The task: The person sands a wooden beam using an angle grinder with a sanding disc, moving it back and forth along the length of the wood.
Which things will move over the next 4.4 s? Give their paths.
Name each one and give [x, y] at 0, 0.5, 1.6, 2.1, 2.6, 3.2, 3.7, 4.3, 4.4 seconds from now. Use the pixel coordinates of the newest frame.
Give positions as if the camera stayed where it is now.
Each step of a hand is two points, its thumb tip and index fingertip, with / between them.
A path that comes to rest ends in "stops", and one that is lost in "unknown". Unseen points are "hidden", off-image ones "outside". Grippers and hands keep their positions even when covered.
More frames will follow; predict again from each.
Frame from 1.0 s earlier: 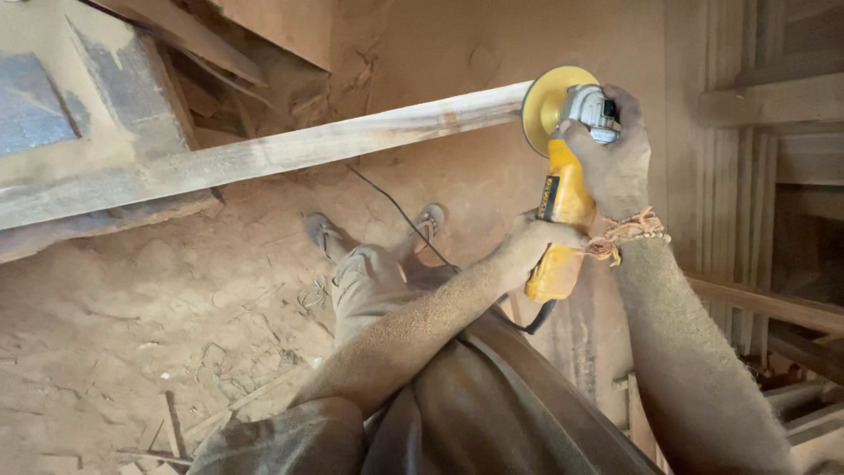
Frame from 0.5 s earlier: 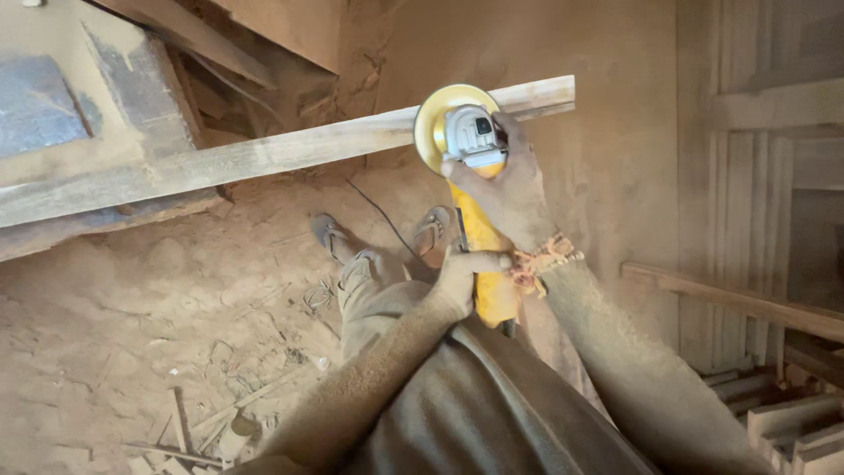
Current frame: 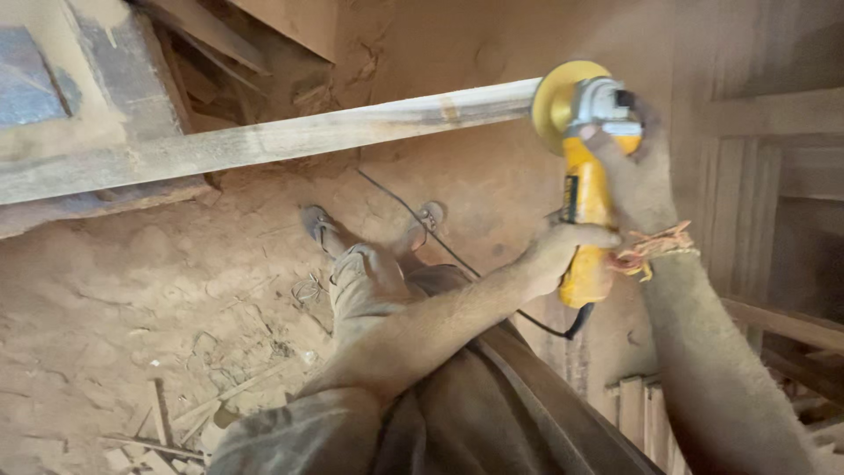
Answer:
yellow angle grinder with sanding disc: [589, 178] [541, 198] [588, 188] [583, 181] [419, 174] [240, 191] [461, 186] [561, 240] [560, 251]
left hand: [611, 241]/[614, 229] [570, 257]/[568, 245] [614, 251]/[612, 238] [604, 247]/[601, 224] [458, 236]/[459, 220] [311, 246]/[315, 219] [450, 307]/[440, 237] [446, 323]/[457, 273] [444, 333]/[456, 276]
right hand: [586, 132]/[621, 100] [521, 166]/[557, 116] [574, 150]/[612, 107] [580, 137]/[613, 100] [381, 142]/[423, 84] [184, 187]/[214, 101] [440, 231]/[438, 203] [537, 268]/[525, 241] [537, 271]/[529, 244]

